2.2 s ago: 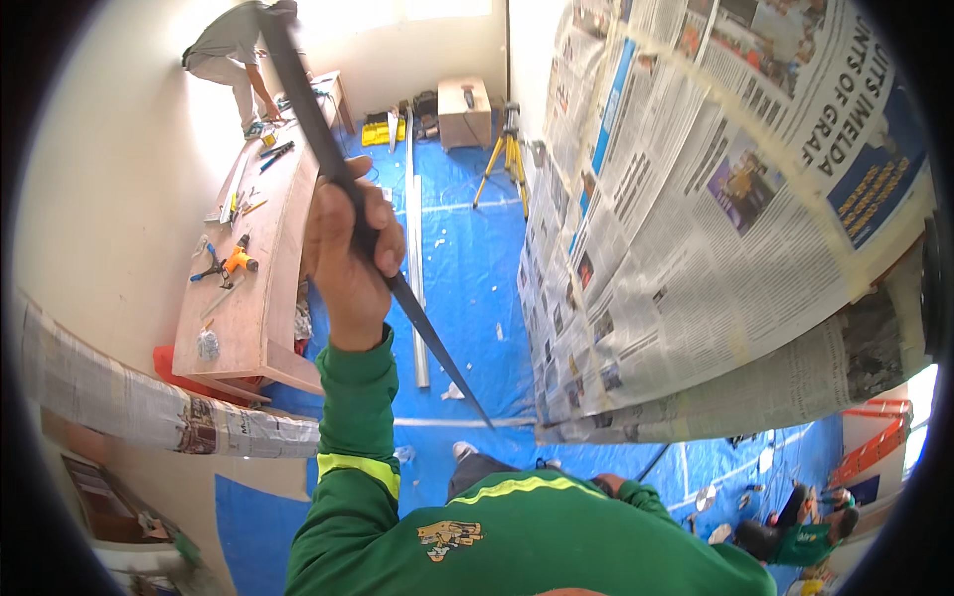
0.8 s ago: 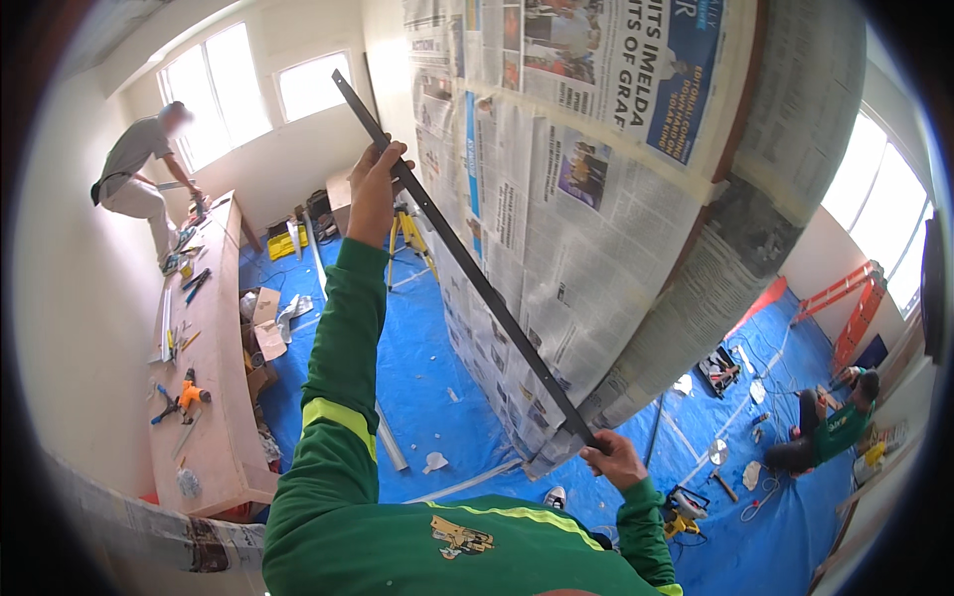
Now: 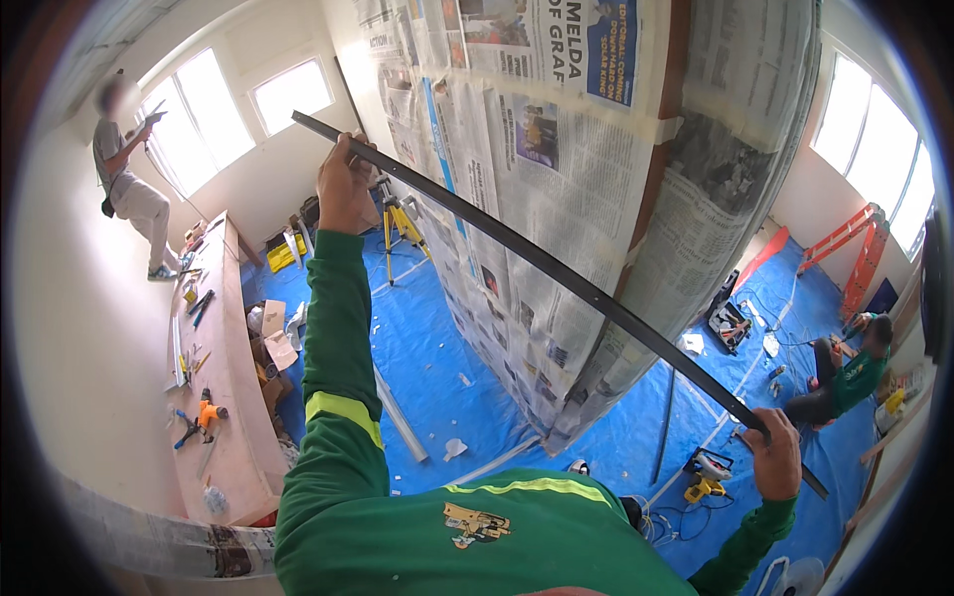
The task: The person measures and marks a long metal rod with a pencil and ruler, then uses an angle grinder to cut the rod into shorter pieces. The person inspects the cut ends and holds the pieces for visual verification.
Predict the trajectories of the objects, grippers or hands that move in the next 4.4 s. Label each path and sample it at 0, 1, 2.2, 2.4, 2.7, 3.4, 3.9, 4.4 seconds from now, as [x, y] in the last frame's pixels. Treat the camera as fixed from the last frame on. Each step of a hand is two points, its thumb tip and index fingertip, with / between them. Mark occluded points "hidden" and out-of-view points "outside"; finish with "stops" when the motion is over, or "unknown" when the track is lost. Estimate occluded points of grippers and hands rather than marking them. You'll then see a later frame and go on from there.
long black metal rod: [559, 271] [690, 312] [719, 171] [719, 159] [717, 141] [739, 142] [763, 152] [771, 146]
left hand: [342, 137]/[353, 135] [769, 345]/[766, 317] [727, 125]/[721, 119] [725, 114]/[720, 107] [727, 86]/[727, 87] [756, 112]/[760, 116] [775, 133]/[781, 142] [777, 135]/[781, 138]
right hand: [749, 437]/[757, 415] [670, 423]/[670, 414] [767, 329]/[771, 325] [775, 321]/[779, 320] [766, 299]/[770, 301] [757, 284]/[765, 292] [731, 264]/[738, 281] [715, 260]/[721, 277]

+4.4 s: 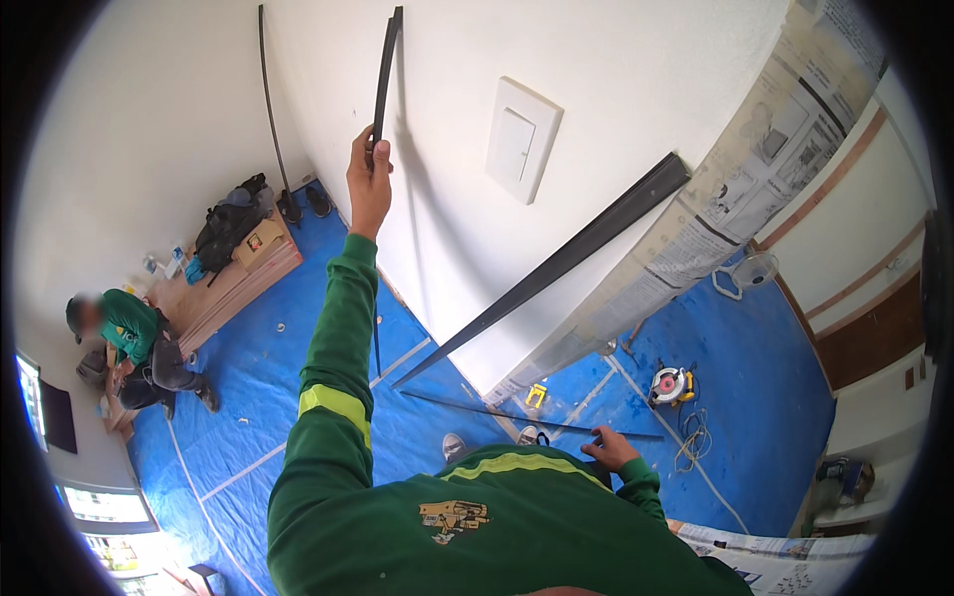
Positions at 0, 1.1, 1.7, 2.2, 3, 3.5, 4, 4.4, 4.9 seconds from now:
long black metal rod: [374, 171] [373, 267] [373, 267] [373, 267] hidden hidden hidden hidden hidden
long black metal rod: [529, 286] [484, 342] [676, 446] [799, 367] [807, 394] [829, 466] [826, 525] [820, 576] hidden
left hand: [386, 140]/[377, 128] [487, 353]/[486, 337] [664, 470]/[685, 436] [772, 366]/[769, 354] [865, 350]/[864, 348] [888, 428]/[885, 433] unknown
right hand: [581, 449]/[594, 434] [572, 465]/[582, 447] [585, 455]/[592, 439] [677, 421]/[681, 415] [733, 486]/[731, 492] [729, 499]/[720, 510] [749, 524]/[736, 535] [753, 538]/[739, 548] [739, 572]/[724, 578]

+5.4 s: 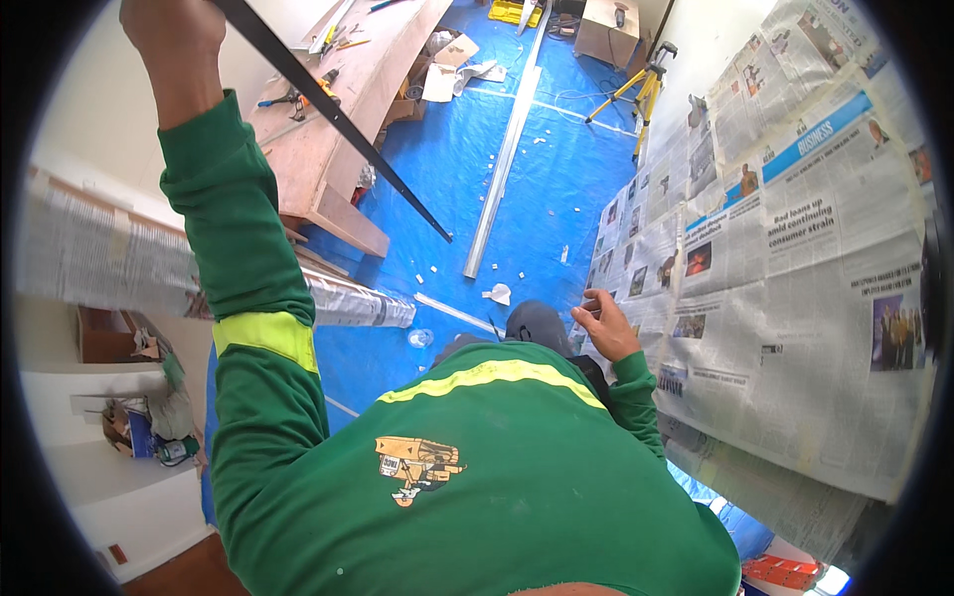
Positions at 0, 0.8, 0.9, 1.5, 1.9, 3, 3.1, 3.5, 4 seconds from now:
long black metal rod: [328, 107] [400, 35] [403, 42] [404, 82] [383, 91] outside outside [287, 102] [271, 96]
yellow-orange pencil: [353, 43] [353, 43] [353, 43] [353, 43] [353, 43] [345, 58] [341, 57] [293, 111] [296, 133]
right hand: [575, 311]/[586, 296] [528, 93]/[526, 68] [526, 78]/[520, 57] [447, 32]/[440, 31] [415, 43]/[408, 44] [361, 66]/[358, 67] [354, 66]/[351, 67] [309, 119]/[299, 121] [312, 138]/[303, 143]

